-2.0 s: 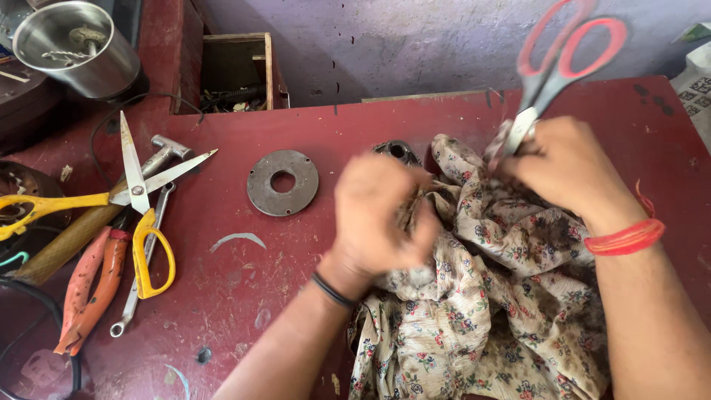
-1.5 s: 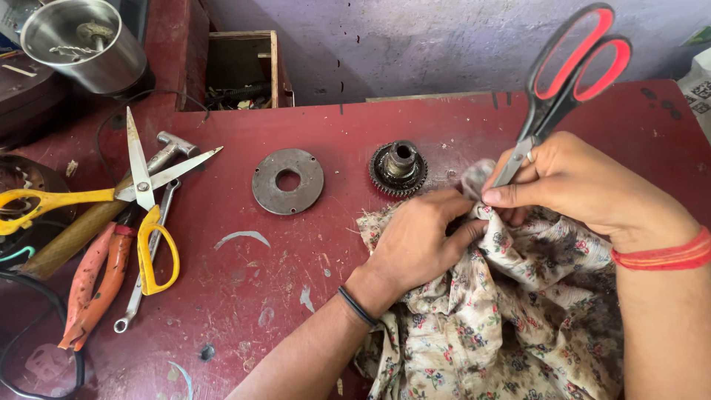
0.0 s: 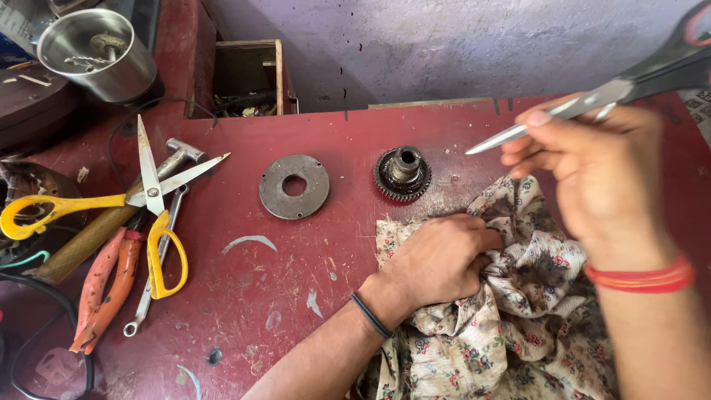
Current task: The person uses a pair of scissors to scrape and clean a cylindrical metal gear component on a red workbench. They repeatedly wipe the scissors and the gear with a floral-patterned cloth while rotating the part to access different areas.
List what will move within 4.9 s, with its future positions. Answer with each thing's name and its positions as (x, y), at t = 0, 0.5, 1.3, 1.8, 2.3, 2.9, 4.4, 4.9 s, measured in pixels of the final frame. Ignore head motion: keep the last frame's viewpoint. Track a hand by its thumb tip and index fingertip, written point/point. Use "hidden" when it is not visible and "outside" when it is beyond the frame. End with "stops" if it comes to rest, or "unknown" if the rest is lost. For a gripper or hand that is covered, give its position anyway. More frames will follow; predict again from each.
red and black handled scissors: (628, 87) (544, 122) (537, 107) (504, 99) (495, 98) stops
floral patterned cloth: (498, 300) (470, 300) stops
dark cylindrical metal gear: (402, 173) (402, 173) (411, 171) stops
left hand: (471, 265)/(495, 251) (401, 200)/(411, 174) (414, 201)/(391, 112) (400, 199)/(395, 106) (415, 196)/(391, 109) (419, 199)/(392, 115) (428, 199)/(379, 116) (426, 201)/(385, 117)
right hand: (542, 119)/(531, 121) (474, 149)/(471, 150) (468, 137)/(467, 140) (450, 146)/(452, 147) (447, 148)/(446, 150) stops

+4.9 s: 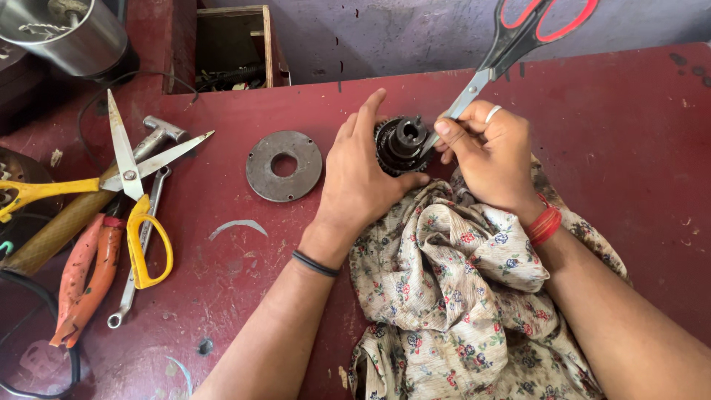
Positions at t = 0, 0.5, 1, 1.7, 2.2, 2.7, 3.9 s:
red and black handled scissors: (493, 64) (494, 68) (493, 69) (493, 69) (492, 71) (493, 69) (559, 63)
left hand: (422, 183)/(376, 91) (406, 182)/(378, 89) (410, 177)/(379, 87) (404, 175)/(382, 94) (416, 179)/(378, 87) stops
right hand: (440, 123)/(441, 126) (439, 124)/(440, 128) (439, 125)/(439, 129) (439, 126)/(438, 132) (438, 126)/(438, 130) (438, 126)/(437, 131) (490, 101)/(488, 114)

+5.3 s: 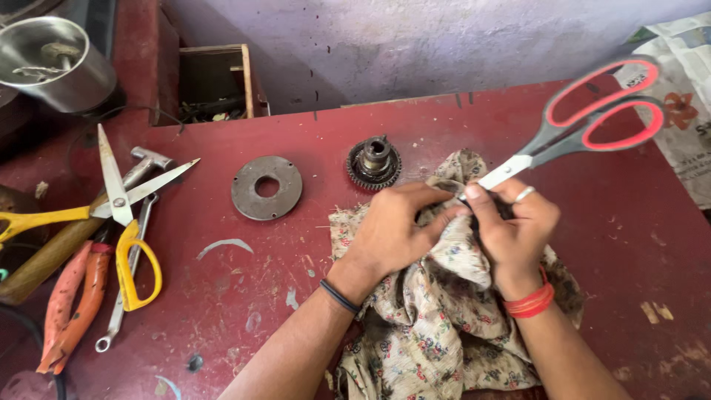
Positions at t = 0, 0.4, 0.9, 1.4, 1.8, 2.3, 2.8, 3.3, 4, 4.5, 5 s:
red and black handled scissors: (538, 152) (540, 166) (550, 167) (634, 149) (542, 149) (537, 156) (664, 153) (593, 143) (566, 166) (629, 171) (589, 248)
floral patterned cloth: (444, 294) (443, 300) (439, 300) (449, 289) (445, 291) (442, 297) (453, 289) (457, 286) (449, 333) (448, 300) (452, 274)
left hand: (462, 215)/(450, 200) (459, 222)/(441, 222) (459, 218)/(448, 220) (447, 203)/(430, 215) (456, 209)/(450, 202) (459, 214)/(443, 216) (448, 196)/(426, 209) (450, 200)/(437, 199) (483, 273)/(481, 257) (451, 200)/(445, 201) (426, 189)/(426, 151)
right hand: (470, 189)/(473, 189) (471, 197)/(474, 196) (482, 194)/(483, 194) (556, 174)/(554, 188) (479, 189)/(480, 191) (474, 193)/(476, 200) (592, 157)/(593, 171) (612, 160)/(610, 168) (546, 178)/(532, 179) (558, 202)/(551, 200) (565, 174)/(555, 182)

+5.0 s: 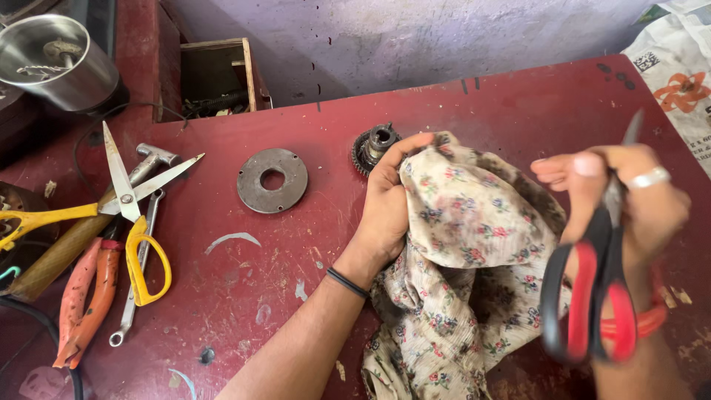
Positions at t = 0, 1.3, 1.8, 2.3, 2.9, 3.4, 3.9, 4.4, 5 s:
red and black handled scissors: (604, 228) (678, 154) (539, 170) (511, 111) (488, 105) (491, 104) (493, 100) (488, 99) (483, 97)
floral patterned cloth: (461, 261) (528, 211) (537, 191) stops
dark cylindrical metal gear: (375, 150) (375, 150) (379, 154) (391, 155) (399, 157) stops
left hand: (432, 177)/(431, 137) (383, 171)/(345, 107) (401, 179)/(345, 113) (397, 186)/(361, 96) (408, 190)/(375, 103) (414, 188)/(375, 108) (405, 191)/(382, 111) (418, 189)/(382, 125) (412, 190)/(383, 120)
right hand: (578, 152)/(567, 162) (637, 153)/(637, 134) (484, 143)/(468, 138) (447, 136)/(443, 147) (431, 137)/(435, 144) (435, 136)/(434, 147) (437, 132)/(438, 144) (431, 136)/(434, 143) (429, 135)/(432, 142)

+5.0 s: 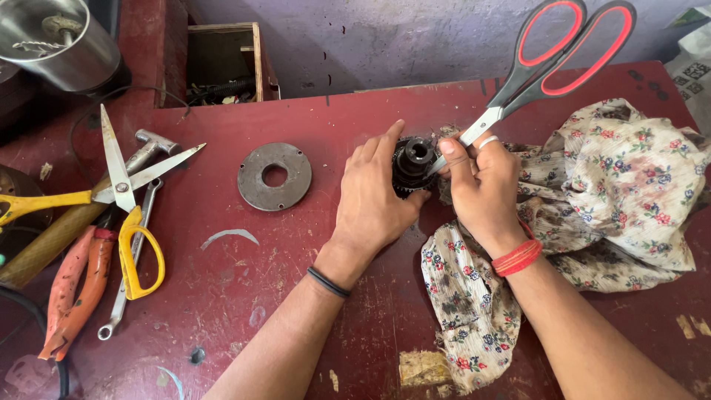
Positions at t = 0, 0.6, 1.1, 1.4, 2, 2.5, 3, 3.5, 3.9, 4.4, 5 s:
red and black handled scissors: (507, 102) (543, 106) (517, 103) (505, 100) (512, 105) (517, 103) (530, 106) (525, 116) (522, 118) (522, 116) (513, 113)
left hand: (422, 196)/(397, 120) (427, 197)/(385, 114) (400, 198)/(399, 104) (398, 199)/(396, 99) (424, 196)/(385, 95) (419, 197)/(395, 103) (417, 194)/(394, 104) (423, 193)/(389, 114) (425, 196)/(386, 118) (421, 196)/(383, 112) (417, 193)/(387, 103)
right hand: (445, 139)/(448, 147) (470, 134)/(468, 152) (454, 136)/(456, 149) (445, 140)/(446, 147) (449, 140)/(450, 151) (457, 138)/(457, 152) (463, 135)/(463, 153) (452, 145)/(452, 151) (450, 146)/(449, 151) (450, 144)/(448, 154) (446, 145)/(444, 154)

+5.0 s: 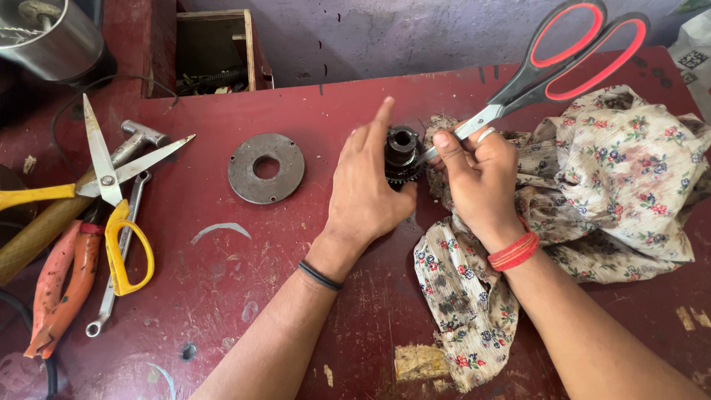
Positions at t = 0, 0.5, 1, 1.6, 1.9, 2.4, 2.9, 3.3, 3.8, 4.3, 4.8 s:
red and black handled scissors: (510, 101) (497, 99) (568, 99) (578, 104) (537, 63) (512, 106) (506, 114) (519, 102) (542, 87) (555, 148) (532, 161)
floral patterned cloth: (561, 202) (561, 202) (561, 202) (561, 202) (561, 202) (535, 227) (530, 229) (511, 233) (548, 221) stops
left hand: (411, 185)/(379, 92) (408, 187)/(367, 89) (420, 191)/(379, 95) (415, 183)/(349, 83) (409, 182)/(348, 81) (458, 209)/(451, 163) (450, 213)/(446, 155) (448, 214)/(444, 173) (388, 160)/(388, 129) (411, 198)/(378, 93) (412, 190)/(380, 102)
right hand: (440, 136)/(439, 145) (430, 138)/(431, 142) (503, 116)/(493, 133) (508, 112)/(496, 128) (500, 112)/(510, 120) (476, 165)/(482, 177) (471, 173)/(468, 182) (490, 146)/(487, 152) (483, 100)/(467, 108) (469, 144)/(472, 146) (454, 144)/(457, 151)

